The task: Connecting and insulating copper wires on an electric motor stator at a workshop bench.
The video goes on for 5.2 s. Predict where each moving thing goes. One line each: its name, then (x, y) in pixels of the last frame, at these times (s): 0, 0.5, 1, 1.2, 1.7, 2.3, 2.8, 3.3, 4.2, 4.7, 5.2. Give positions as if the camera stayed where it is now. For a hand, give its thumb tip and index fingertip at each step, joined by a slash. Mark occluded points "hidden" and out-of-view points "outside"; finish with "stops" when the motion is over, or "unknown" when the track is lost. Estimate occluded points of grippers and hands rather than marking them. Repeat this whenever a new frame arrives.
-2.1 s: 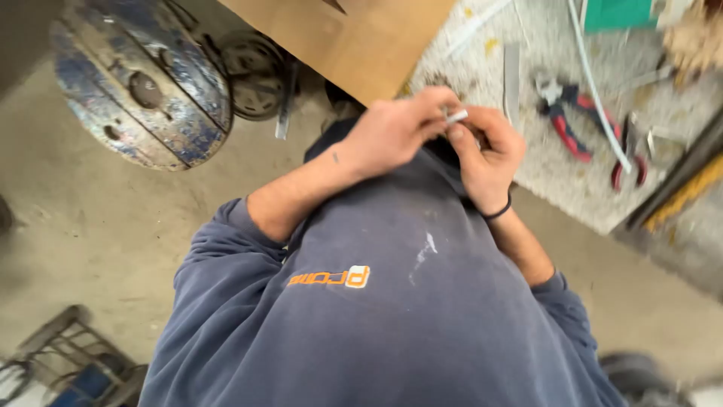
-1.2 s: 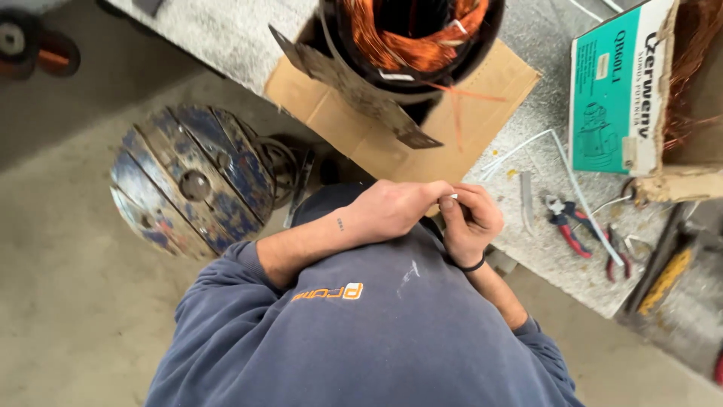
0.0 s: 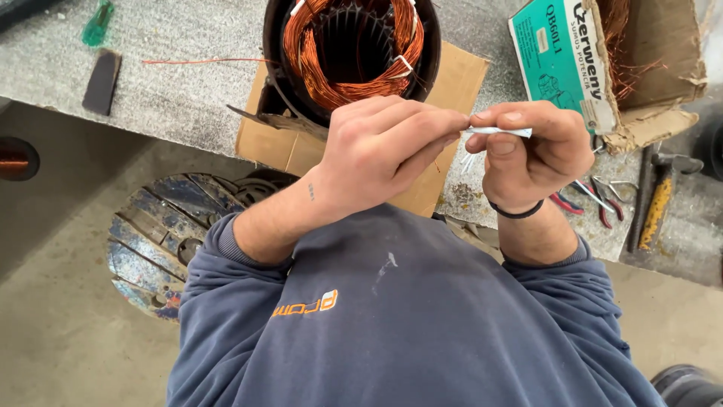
short white insulating sleeve: (499, 132) (462, 141) (423, 129) (412, 128) (412, 125) (390, 109) (386, 108) hidden hidden hidden hidden
copper lead wires: (448, 130) (428, 130) (461, 136) (468, 137) (487, 140) (446, 85) (417, 87) (416, 78) (423, 73) (419, 73) (431, 86)
left hand: (456, 132)/(460, 121) (396, 124)/(396, 110) (394, 130)/(393, 117) (395, 131)/(396, 115) (400, 128)/(404, 115) (386, 115)/(382, 105) (384, 111)/(380, 101) (388, 105)/(392, 91) (392, 99)/(390, 88) (403, 92)/(403, 81) (400, 103)/(408, 89)
right hand: (504, 135)/(516, 117) (455, 139)/(469, 130) (420, 129)/(428, 119) (409, 128)/(413, 118) (427, 129)/(433, 119) (459, 84)/(480, 74) (417, 86)/(420, 73) (410, 92)/(412, 81) (413, 87)/(409, 84) (424, 83)/(423, 81) (420, 101)/(420, 99)

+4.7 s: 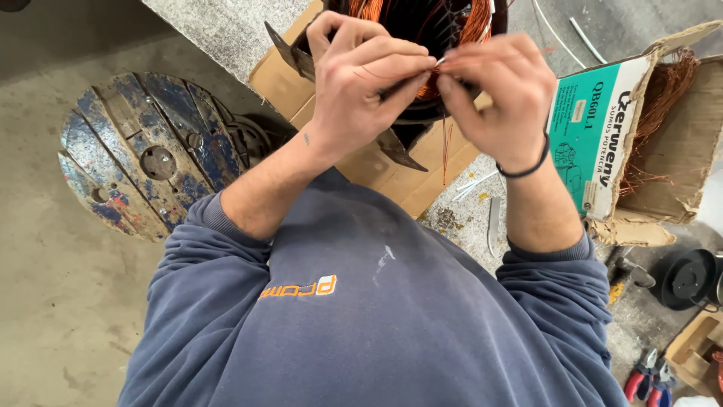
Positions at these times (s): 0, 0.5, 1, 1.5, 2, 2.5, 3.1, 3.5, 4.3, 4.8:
copper lead wires: (450, 59) (458, 76) (389, 137) (437, 106) (446, 106) (429, 124) (434, 131) (426, 163) (438, 165) (421, 134)
left hand: (426, 73)/(430, 60) (419, 85)/(432, 71) (410, 95)/(430, 83) (409, 106)/(438, 90) (408, 116)/(438, 94) (408, 113)/(436, 95) (404, 124)/(431, 106) (408, 123)/(426, 115) (413, 133)/(430, 128) (410, 127)/(424, 114)
right hand: (451, 72)/(451, 69) (439, 89)/(440, 87) (416, 111)/(422, 99) (421, 117)/(425, 119) (427, 130)/(431, 124) (428, 126)/(433, 120) (444, 134)/(446, 135) (424, 160)/(436, 136) (466, 163)/(487, 147) (429, 132)/(431, 130)

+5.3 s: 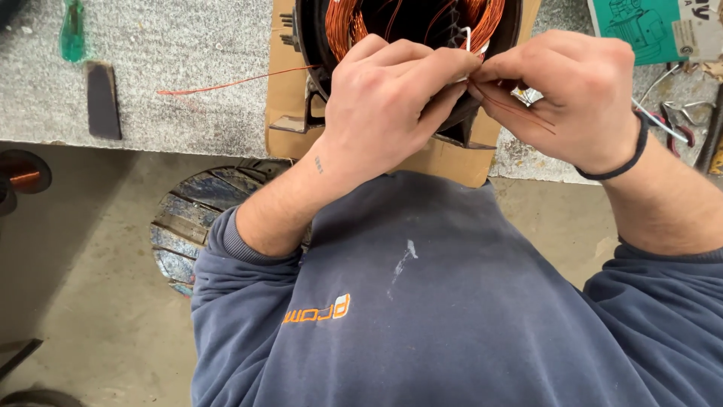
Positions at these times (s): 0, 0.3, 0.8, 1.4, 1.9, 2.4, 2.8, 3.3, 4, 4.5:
copper lead wires: (503, 104) (497, 98) (516, 106) (499, 73) (490, 84) (488, 107) (488, 125) (481, 100) (474, 146) (474, 108)
left hand: (458, 84)/(472, 58) (465, 80)/(465, 73) (466, 82)/(474, 74) (470, 81)/(484, 67) (472, 95)/(488, 77) (465, 102)/(476, 88) (468, 100)/(476, 90) (459, 106)/(477, 90) (453, 103)/(465, 89) (455, 109)/(471, 96)
right hand: (481, 80)/(487, 69) (493, 91)/(499, 69) (488, 162)/(489, 170) (491, 88)/(480, 87) (490, 93)/(491, 79) (524, 92)/(510, 85) (485, 93)/(472, 104) (506, 110)/(501, 95) (468, 109)/(450, 125) (479, 125)/(479, 117)

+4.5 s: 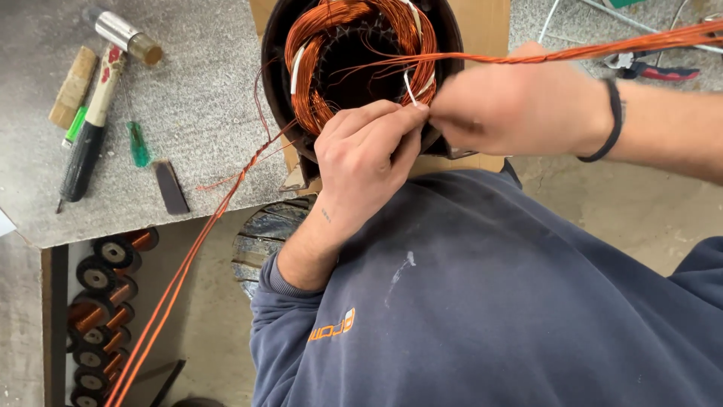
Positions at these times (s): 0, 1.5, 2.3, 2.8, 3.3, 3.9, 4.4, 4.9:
copper lead wires: (433, 113) (452, 138) (445, 134) (446, 139) (439, 136) (432, 138) (443, 149) (441, 165)
left hand: (415, 121)/(420, 107) (415, 126)/(423, 111) (420, 120)/(408, 130) (415, 127)/(420, 114) (413, 124)/(415, 120) (416, 140)/(420, 131) (412, 140)/(419, 130) (404, 142)/(414, 131)
right hand: (446, 124)/(445, 116) (451, 121)/(434, 138) (509, 150)/(533, 111) (456, 159)/(456, 148) (555, 131)/(537, 143) (436, 145)/(435, 144) (484, 125)/(465, 118) (431, 138)/(425, 151)

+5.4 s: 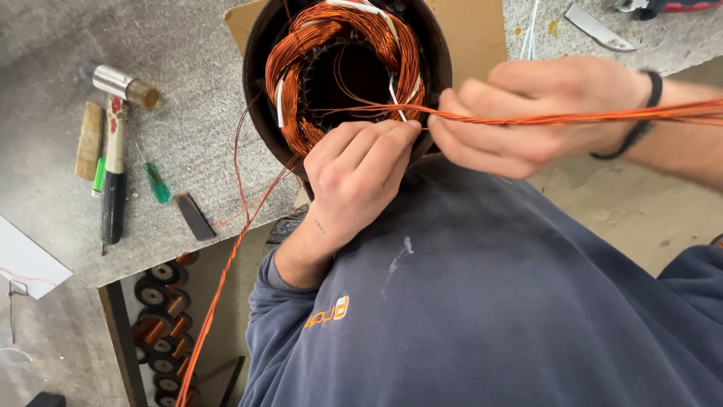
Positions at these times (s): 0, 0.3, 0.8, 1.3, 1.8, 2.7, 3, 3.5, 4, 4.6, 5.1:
copper lead wires: (427, 129) (442, 139) (421, 125) (442, 135) (429, 122) (430, 128) (428, 128) (445, 134) (433, 132) (448, 139) (431, 128)
right hand: (463, 117)/(447, 109) (474, 149)/(454, 158) (439, 123)/(435, 115) (479, 150)/(465, 143) (439, 124)/(436, 133) (446, 111)/(435, 134) (443, 126)/(448, 116) (488, 135)/(450, 162) (444, 132)/(449, 127) (587, 159)/(600, 161) (459, 136)/(448, 130)

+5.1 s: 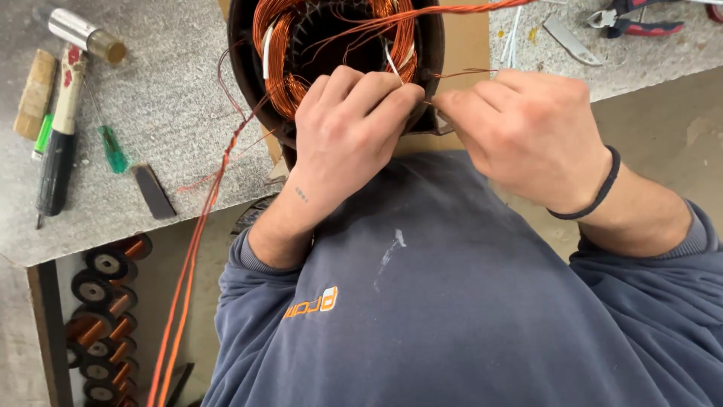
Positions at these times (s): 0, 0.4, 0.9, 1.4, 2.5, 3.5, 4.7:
red and blue cutting pliers: (630, 20) (630, 20) outside outside (417, 85) (474, 24) (478, 60)
copper lead wires: (430, 104) (475, 112) (402, 108) (394, 110) (382, 109) (438, 132) hidden
left hand: (406, 104)/(415, 90) (406, 104)/(422, 93) (413, 133)/(423, 115) (426, 158)/(438, 134) (427, 151)/(429, 132) (435, 175)/(451, 159) unknown
right hand: (457, 113)/(448, 105) (625, 111)/(619, 104) (624, 20)/outside (617, 28)/outside (402, 84)/(416, 45) (476, 34)/outside (502, 114)/(497, 101)

